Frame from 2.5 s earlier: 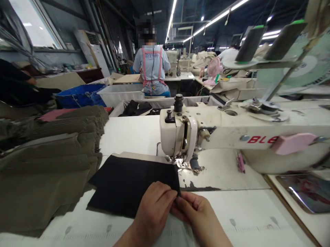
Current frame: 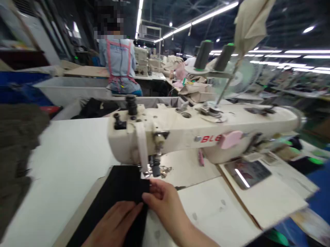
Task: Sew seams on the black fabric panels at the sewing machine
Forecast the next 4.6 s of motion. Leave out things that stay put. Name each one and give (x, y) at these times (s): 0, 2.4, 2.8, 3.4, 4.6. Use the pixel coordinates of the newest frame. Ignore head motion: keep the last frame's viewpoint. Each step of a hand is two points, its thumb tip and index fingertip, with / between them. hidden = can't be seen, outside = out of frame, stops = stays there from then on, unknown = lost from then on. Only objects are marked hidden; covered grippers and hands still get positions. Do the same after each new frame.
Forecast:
black fabric panel with olive backing and beige edge: (116, 199) (102, 210) (102, 217) (105, 216) (106, 210)

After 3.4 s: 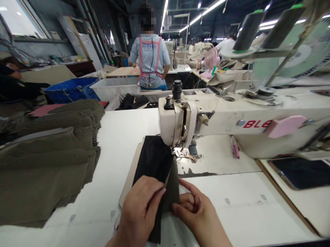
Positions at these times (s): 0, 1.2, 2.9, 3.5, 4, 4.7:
black fabric panel with olive backing and beige edge: (152, 177) (152, 173) (134, 175) (134, 174) (134, 170) (134, 164)
left hand: (163, 193)/(168, 194) (176, 199)/(180, 192) (161, 185)/(169, 170) (175, 162)/(175, 164) (170, 156)/(172, 160) (167, 146)/(168, 152)
right hand: (173, 204)/(175, 183) (185, 210)/(171, 206) unknown

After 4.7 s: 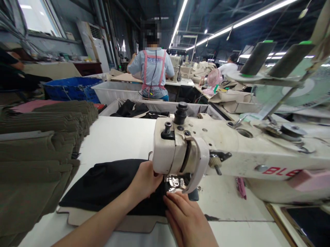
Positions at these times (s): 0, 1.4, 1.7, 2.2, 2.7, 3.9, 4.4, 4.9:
black fabric panel with olive backing and beige edge: (116, 192) (114, 180) (114, 179) (114, 182) (113, 181) (124, 179) (134, 205) (136, 210)
left hand: (161, 170)/(161, 179) (162, 191)/(167, 193) (162, 193)/(166, 198) (161, 190)/(167, 193) (161, 179)/(164, 184) (150, 209)/(151, 205) (142, 232)/(143, 237) outside
right hand: (171, 212)/(161, 198) (182, 224)/(165, 194) (182, 226)/(166, 193) (183, 222)/(166, 191) (182, 211)/(167, 188) (178, 208)/(167, 196) unknown

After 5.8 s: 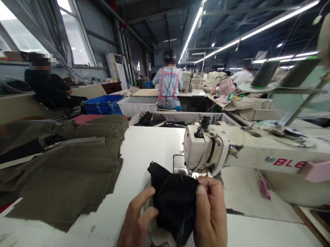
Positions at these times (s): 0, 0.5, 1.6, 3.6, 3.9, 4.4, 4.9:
black fabric panel with olive backing and beige edge: (173, 204) (171, 212) (156, 216) (164, 173) (158, 170) (151, 197) (184, 194)
left hand: (157, 226)/(153, 208) (145, 227)/(146, 191) (189, 193)/(184, 191) (180, 145)/(174, 150) (161, 179)/(160, 184) (132, 161)/(137, 155) (181, 205)/(188, 193)
right hand: (203, 188)/(197, 190) (196, 200)/(190, 203) (181, 224)/(181, 218) (209, 212)/(190, 190) (207, 213)/(191, 194) (179, 199)/(173, 216) (198, 207)/(191, 197)

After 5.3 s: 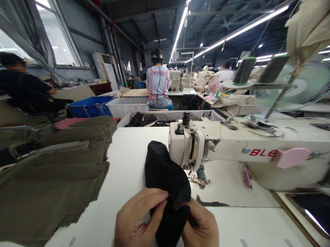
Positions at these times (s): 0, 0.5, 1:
black fabric panel with olive backing and beige edge: (166, 189) (153, 189) (151, 205)
left hand: (162, 202)/(170, 198) (149, 192)/(151, 187) (133, 196)/(134, 199)
right hand: (174, 209)/(169, 207) (176, 201)/(175, 203) (174, 205)/(176, 195)

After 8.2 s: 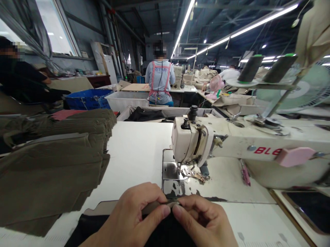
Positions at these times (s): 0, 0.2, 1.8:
black fabric panel with olive backing and beige edge: (139, 228) (141, 228) (132, 199)
left hand: (168, 206)/(163, 215) (169, 206)/(165, 208) unknown

